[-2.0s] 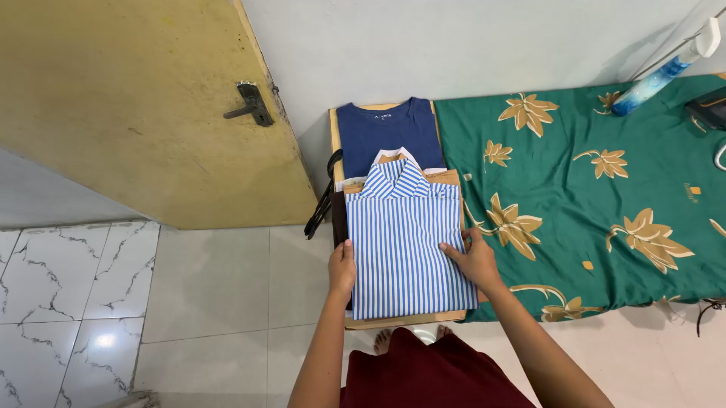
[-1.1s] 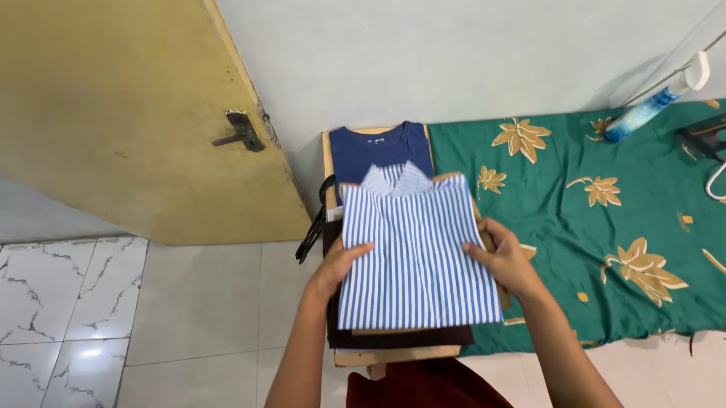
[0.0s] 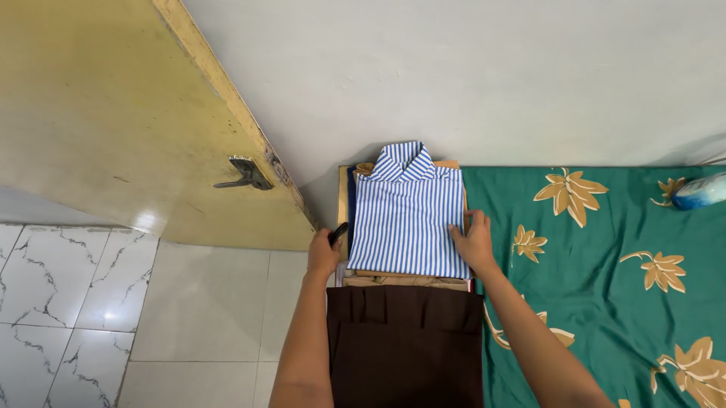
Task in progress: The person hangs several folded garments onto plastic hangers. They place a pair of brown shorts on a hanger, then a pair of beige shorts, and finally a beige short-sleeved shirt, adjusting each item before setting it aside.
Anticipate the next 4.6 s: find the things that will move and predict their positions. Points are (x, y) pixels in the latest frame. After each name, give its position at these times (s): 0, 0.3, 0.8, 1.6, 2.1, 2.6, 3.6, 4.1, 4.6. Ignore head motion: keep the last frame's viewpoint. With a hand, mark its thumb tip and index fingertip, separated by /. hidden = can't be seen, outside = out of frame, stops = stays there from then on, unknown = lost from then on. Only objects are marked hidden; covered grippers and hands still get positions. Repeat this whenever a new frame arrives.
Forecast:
brown pleated garment: (406, 346) (406, 346) (406, 346) (406, 346) (406, 346) (406, 346) (385, 317) (375, 339) (405, 319)
bunch of black plastic hangers: (337, 235) (314, 262) (307, 258) (242, 286) (447, 245) (539, 264) (550, 299) stops
black plastic hanger: hidden hidden hidden hidden hidden hidden (566, 252) (420, 336) (397, 370)
left hand: (339, 239)/(332, 230) (334, 238)/(331, 237) (322, 240)/(321, 237) (226, 252)/(229, 248) (518, 335)/(513, 273) (455, 334)/(444, 310) (415, 380)/(413, 357) outside (351, 394)/(344, 380)
right hand: (451, 225)/(468, 212) (444, 230)/(459, 211) (416, 274)/(421, 256) (244, 345)/(253, 283) (486, 276)/(498, 259) (580, 264)/(584, 261) (616, 254)/(607, 257) (445, 299)/(443, 309) (419, 332)/(419, 344)

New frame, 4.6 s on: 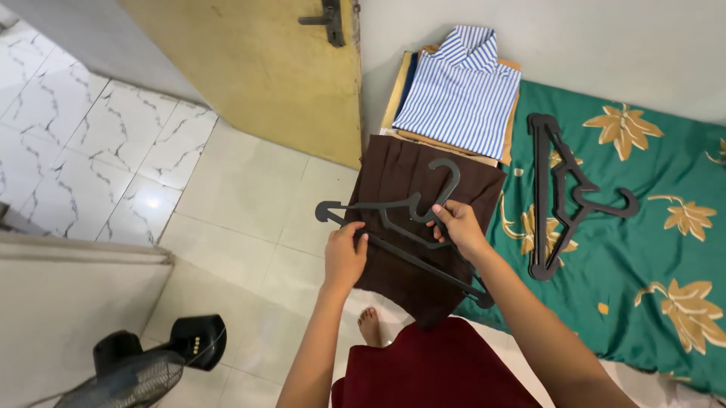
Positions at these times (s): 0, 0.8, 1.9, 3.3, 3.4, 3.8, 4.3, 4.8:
black plastic hanger: (408, 230) (413, 224) (424, 232) (425, 212) (424, 209) (419, 188) stops
left hand: (366, 237)/(361, 227) (384, 223)/(374, 222) (401, 216)/(399, 231) (435, 231)/(432, 238) (433, 233)/(431, 239) (431, 225)/(429, 236) (417, 222)/(379, 209) (387, 211)/(375, 208)
right hand: (435, 205)/(433, 217) (446, 217)/(454, 214) (451, 241)/(458, 238) (454, 219)/(460, 211) (456, 213)/(462, 206) (451, 190)/(458, 185) stops

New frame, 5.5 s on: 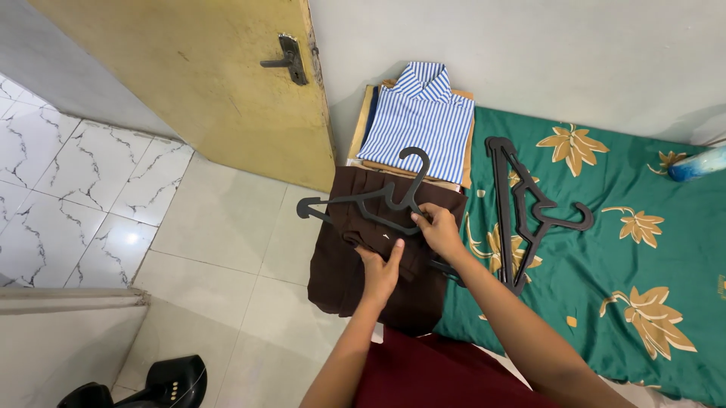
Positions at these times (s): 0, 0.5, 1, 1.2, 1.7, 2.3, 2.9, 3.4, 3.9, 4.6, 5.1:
brown pleated garment: (386, 249) (382, 252) (372, 260) (362, 268) (334, 294) (348, 304) (339, 317) (514, 353) (637, 322) (656, 310) (656, 310)
black plastic hanger: (386, 207) (384, 214) (379, 200) (377, 204) (388, 209) (385, 194) (357, 262) (580, 280) (681, 234) (684, 242) (684, 242)
folded beige collared shirt: hidden hidden hidden (346, 216) (346, 216) (346, 216) (346, 216) (346, 216) (346, 216) (346, 216) (417, 241)
left hand: (398, 239)/(366, 235) (362, 232)/(367, 235) (353, 250)/(366, 236) (341, 254)/(361, 240) (314, 288)/(338, 267) (312, 340)/(334, 330) (306, 305)/(287, 250) (450, 371)/(464, 338) (561, 324)/(553, 294) (438, 248)/(436, 238) (348, 276)/(328, 264)
right hand: (413, 214)/(415, 214) (414, 215)/(417, 214) (414, 202)/(419, 200) (414, 206)/(421, 205) (416, 213)/(424, 218) (416, 196)/(420, 198) (408, 254)/(413, 257) (645, 293)/(644, 292) outside (527, 230)/(522, 230) (437, 269)/(440, 263)

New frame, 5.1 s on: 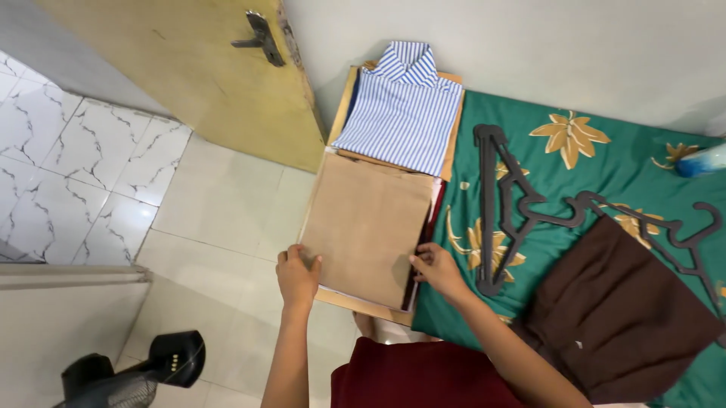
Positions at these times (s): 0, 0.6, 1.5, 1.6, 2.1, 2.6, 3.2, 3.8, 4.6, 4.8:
black plastic hanger: hidden hidden hidden hidden hidden hidden (546, 199) (406, 187) (360, 215) (350, 222)
folded beige collared shirt: (366, 230) (347, 234) (380, 227) (389, 195) (400, 108) stops
dark brown trousers: hidden hidden (334, 275) (334, 275) (334, 275) (364, 223) (351, 223) (341, 235) (304, 246) (278, 253)
left hand: (320, 260)/(301, 247) (317, 251)/(313, 253) (323, 212)/(347, 186) (326, 187)/(345, 153) (345, 140)/(327, 120) (355, 185)/(353, 166) (364, 216)/(367, 200) (326, 294)/(339, 289) (295, 291)/(307, 286) (305, 260)/(315, 252)
right hand: (410, 255)/(415, 248) (397, 270)/(412, 275) (483, 232)/(470, 222) (495, 195)/(481, 187) (463, 143)/(466, 134) (520, 239)/(541, 239) (550, 238)/(557, 243) (436, 207)/(442, 213) (391, 228)/(400, 236) (381, 231)/(392, 208)

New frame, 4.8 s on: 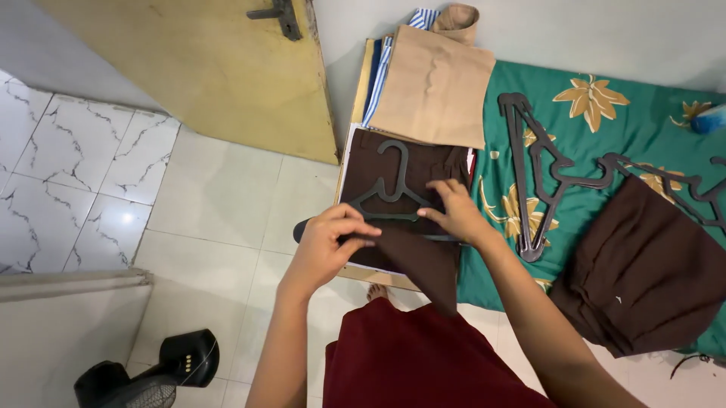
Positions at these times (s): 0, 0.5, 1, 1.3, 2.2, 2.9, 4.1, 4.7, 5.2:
black plastic hanger: (383, 207) (386, 208) (386, 208) (386, 208) (384, 209) (380, 209) (374, 253) (370, 257) (371, 268)
dark brown trousers: (406, 221) (430, 251) (406, 301) (397, 309) (378, 286) (386, 275) (402, 287) (399, 276) (391, 263)
left hand: (363, 244)/(375, 234) (365, 269)/(375, 248) (321, 316)/(364, 293) (307, 335)/(357, 305) (347, 289)/(384, 278) (348, 291)/(378, 281) (350, 295)/(365, 291) (356, 298)/(363, 292) (351, 302)/(365, 301)
right hand: (418, 214)/(426, 191) (428, 274)/(410, 259) (430, 366)/(402, 360) (402, 342)/(386, 327) (392, 235)/(388, 214) (414, 214)/(419, 198) (408, 267)/(398, 235) (375, 234)/(377, 220) (380, 208)/(384, 210)

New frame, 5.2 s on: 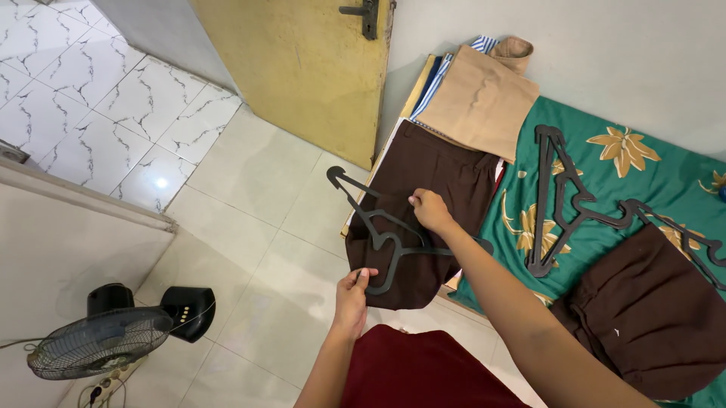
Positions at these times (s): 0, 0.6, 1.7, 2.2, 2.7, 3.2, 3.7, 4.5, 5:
black plastic hanger: (395, 232) (395, 234) (389, 265) (387, 237) (416, 194) (472, 110) (555, 16) (507, 129) (502, 149)
dark brown trousers: (420, 213) (421, 214) (452, 157) (435, 179) (437, 171) (442, 147) (454, 145) (432, 234) (435, 235)
left hand: (366, 269)/(378, 273) (363, 270)/(376, 278) (340, 280)/(347, 301) (339, 260)/(347, 281) (343, 212)/(348, 194) (400, 151)/(348, 122) (401, 160)/(398, 133) (397, 242)/(403, 228) (382, 133)/(380, 128)
right hand: (410, 198)/(413, 201) (405, 219)/(411, 206) (488, 48)/(492, 44) (422, 263)/(405, 219) (459, 225)/(442, 206) (525, 134)/(525, 124) (662, 20)/(663, 28) (553, 146)/(555, 146) (541, 174)/(539, 175)

